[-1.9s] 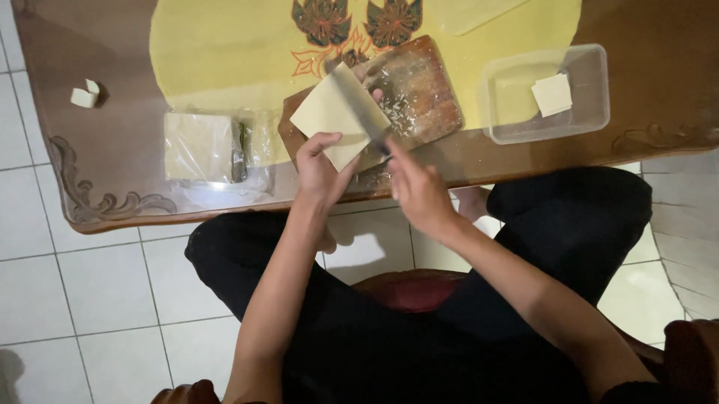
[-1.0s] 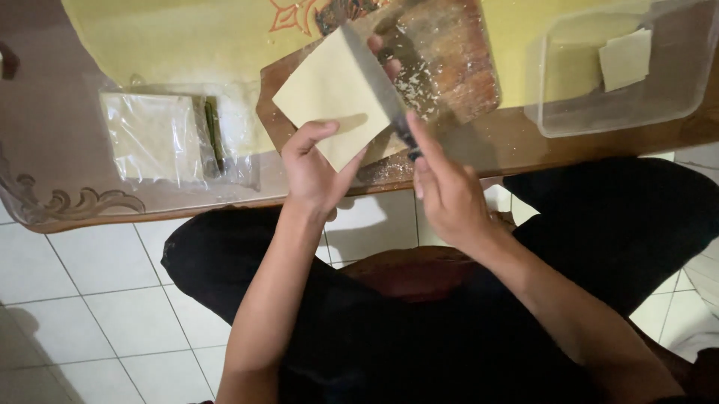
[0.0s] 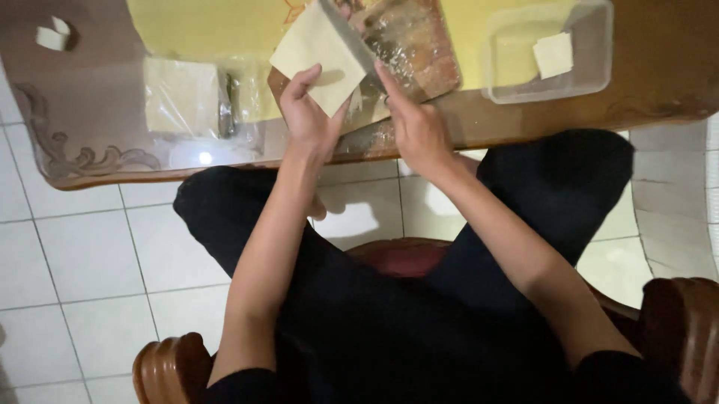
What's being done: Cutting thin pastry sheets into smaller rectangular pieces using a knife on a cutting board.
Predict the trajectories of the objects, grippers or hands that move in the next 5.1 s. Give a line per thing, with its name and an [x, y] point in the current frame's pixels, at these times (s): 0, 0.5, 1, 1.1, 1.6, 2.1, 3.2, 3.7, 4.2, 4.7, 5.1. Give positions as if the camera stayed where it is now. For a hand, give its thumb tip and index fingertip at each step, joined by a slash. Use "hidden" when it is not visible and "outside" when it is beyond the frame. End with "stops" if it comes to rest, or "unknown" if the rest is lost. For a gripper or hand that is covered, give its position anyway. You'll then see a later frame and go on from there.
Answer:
square pale yellow pastry sheet: [321, 58] [323, 87] [333, 80] [338, 76] [331, 79] [327, 80] [327, 74] [332, 75] [343, 81] [396, 93] [344, 74]
kitchen knife with black handle: [372, 64] [394, 66] [378, 79] [367, 94] [357, 104] [354, 102] [379, 90] [357, 106] [399, 76] [466, 22] [399, 70]
left hand: [320, 69]/[318, 48] [320, 75]/[321, 44] [333, 80]/[340, 29] [334, 74]/[342, 43] [330, 78]/[332, 55] [325, 83]/[329, 61] [323, 85]/[326, 66] [326, 94]/[330, 71] [343, 84]/[343, 63] [379, 109]/[389, 81] [342, 94]/[345, 78]
right hand: [389, 100]/[382, 64] [417, 108]/[403, 67] [405, 125]/[384, 90] [398, 134]/[375, 102] [391, 136]/[366, 106] [384, 136]/[363, 104] [389, 119]/[377, 86] [371, 134]/[355, 108] [388, 105]/[400, 69] [430, 69]/[468, 22] [413, 111]/[410, 81]

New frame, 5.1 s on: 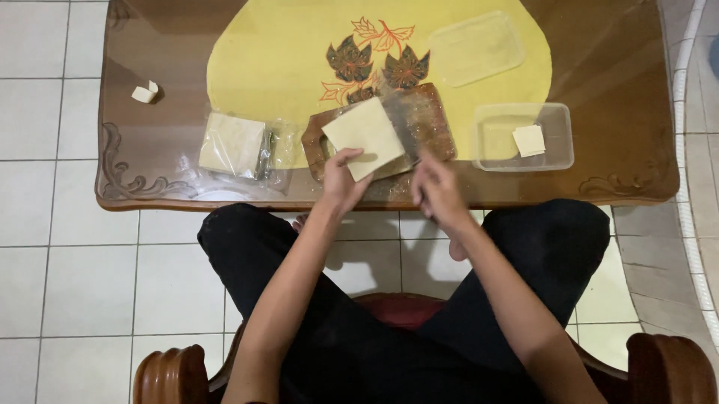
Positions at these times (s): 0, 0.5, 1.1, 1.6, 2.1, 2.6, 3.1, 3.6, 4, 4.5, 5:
square pale yellow pastry sheet: [363, 138] [355, 131] [343, 123] [348, 127] stops
kitchen knife with black handle: [409, 137] [371, 158] [369, 149] [376, 147] [358, 156] [364, 151] [382, 143] [392, 142] [394, 147] [387, 146] [381, 144]
left hand: [361, 152]/[363, 142] [347, 156]/[350, 138] [341, 148]/[346, 129] [344, 149]/[351, 133] [339, 144]/[347, 128] stops
right hand: [419, 169]/[418, 146] [385, 183]/[373, 162] [385, 174]/[372, 152] [387, 177]/[377, 152] [380, 187]/[367, 165] [388, 182]/[376, 159] [391, 169]/[381, 150] [404, 166]/[396, 150] [406, 162]/[397, 148] [402, 169]/[393, 154] [395, 174]/[387, 152]

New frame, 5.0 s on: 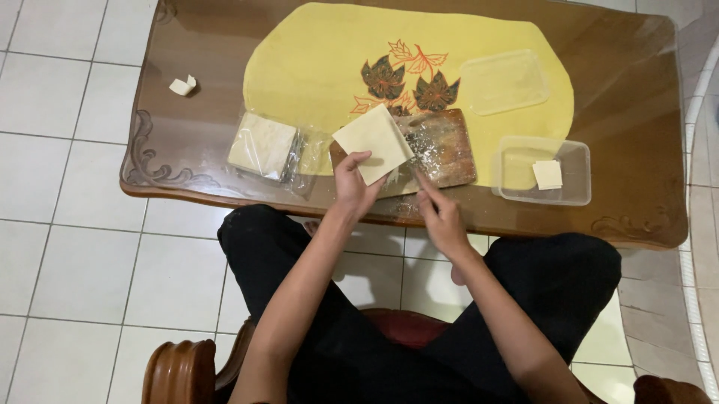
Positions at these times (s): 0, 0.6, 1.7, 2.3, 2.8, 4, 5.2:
kitchen knife with black handle: [411, 163] [392, 167] [397, 168] [405, 173] [394, 171] [402, 172] [392, 170]
right hand: [422, 193]/[415, 171] [410, 203]/[403, 180] [417, 198]/[407, 177] [415, 202]/[408, 181] [414, 200]/[403, 182] [408, 195]/[401, 175] [407, 200]/[400, 181]

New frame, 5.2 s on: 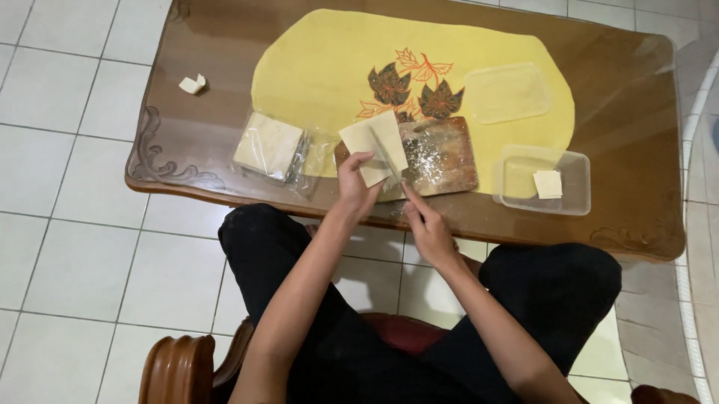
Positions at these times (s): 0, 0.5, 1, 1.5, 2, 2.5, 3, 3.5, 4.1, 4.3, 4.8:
square pale yellow pastry sheet: [373, 147] [374, 150] [375, 149] [378, 152] [389, 155] [458, 156] [450, 153] [396, 154] [394, 160] [394, 161] [397, 169]
kitchen knife with black handle: [397, 174] [417, 173] [418, 172] [399, 179] [438, 163] [531, 130] [508, 135] [412, 176] [412, 173] [425, 157] [435, 168]
left hand: [370, 158]/[374, 146] [370, 158]/[374, 145] [372, 156]/[376, 142] [373, 161]/[378, 149] [383, 158]/[384, 145] [413, 174]/[425, 142] [424, 168]/[444, 158] [399, 159]/[407, 138] [388, 173]/[397, 163] [390, 167]/[400, 159] [394, 176]/[400, 161]
right hand: [410, 203]/[404, 184] [422, 193]/[417, 174] [424, 196]/[419, 176] [413, 206]/[407, 185] [437, 184]/[440, 164] [489, 157]/[529, 138] [472, 166]/[491, 154] [429, 204]/[417, 180] [423, 196]/[415, 175] [433, 181]/[427, 160] [443, 187]/[438, 166]

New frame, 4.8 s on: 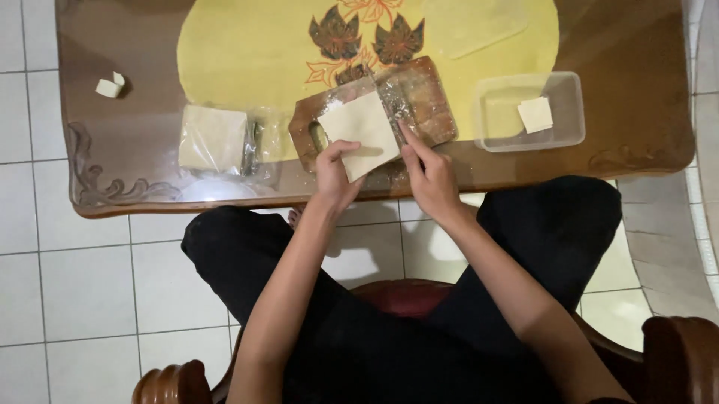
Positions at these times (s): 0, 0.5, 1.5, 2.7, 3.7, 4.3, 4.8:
square pale yellow pastry sheet: [359, 135] [370, 135] [374, 127] [380, 130] [385, 133] [391, 137] [381, 133]
kitchen knife with black handle: [397, 128] [379, 132] [390, 133] [416, 112] [379, 130] [383, 125] [396, 103]
left hand: [357, 144]/[362, 125] [359, 128]/[360, 90] [358, 121]/[374, 99] [367, 133]/[377, 108] [366, 128]/[386, 85] [367, 134]/[391, 94] [363, 130]/[378, 98]
right hand: [409, 149]/[400, 125] [393, 160]/[383, 136] [405, 160]/[393, 136] [393, 144]/[418, 119] [399, 160]/[388, 135] [400, 155]/[390, 130] [411, 130]/[402, 105]

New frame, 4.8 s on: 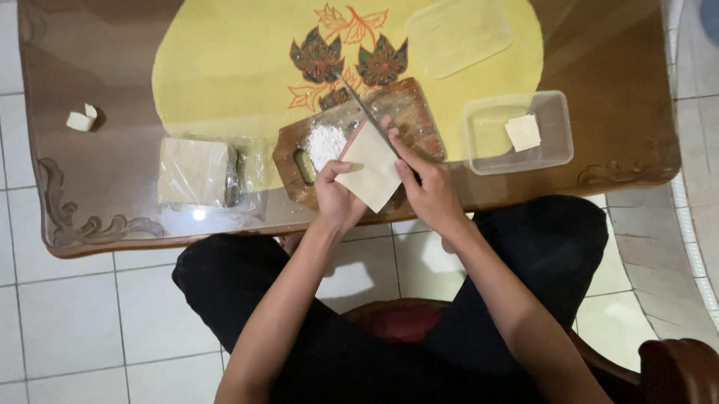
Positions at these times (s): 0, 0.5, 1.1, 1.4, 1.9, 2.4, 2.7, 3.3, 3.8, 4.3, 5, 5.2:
square pale yellow pastry sheet: [370, 164] [356, 157] [349, 150] [350, 149] [343, 144] [340, 140] [343, 144] [340, 135] [346, 141] [338, 134] [342, 135] [347, 137]
kitchen knife with black handle: [384, 135] [392, 141] [350, 173] [375, 151] [368, 155] [355, 162] [352, 165] [369, 142] [355, 156] [380, 133] [376, 139] [353, 160]
left hand: [351, 162]/[365, 126] [325, 132]/[350, 111] [331, 128]/[355, 106] [333, 145]/[353, 120] [324, 146]/[349, 106] [322, 139]/[342, 112] [327, 137]/[353, 112] [319, 140]/[338, 112] [330, 140]/[356, 112] [320, 144]/[342, 117] [330, 146]/[349, 125] [336, 142]/[359, 116]
right hand: [401, 162]/[390, 136] [377, 176]/[395, 137] [363, 197]/[353, 177] [383, 178]/[376, 150] [374, 185]/[362, 157] [372, 194]/[360, 168] [371, 195]/[360, 168] [382, 173]/[372, 144] [376, 187]/[364, 162] [389, 162]/[384, 136] [392, 170]/[382, 143] [376, 192]/[364, 166]

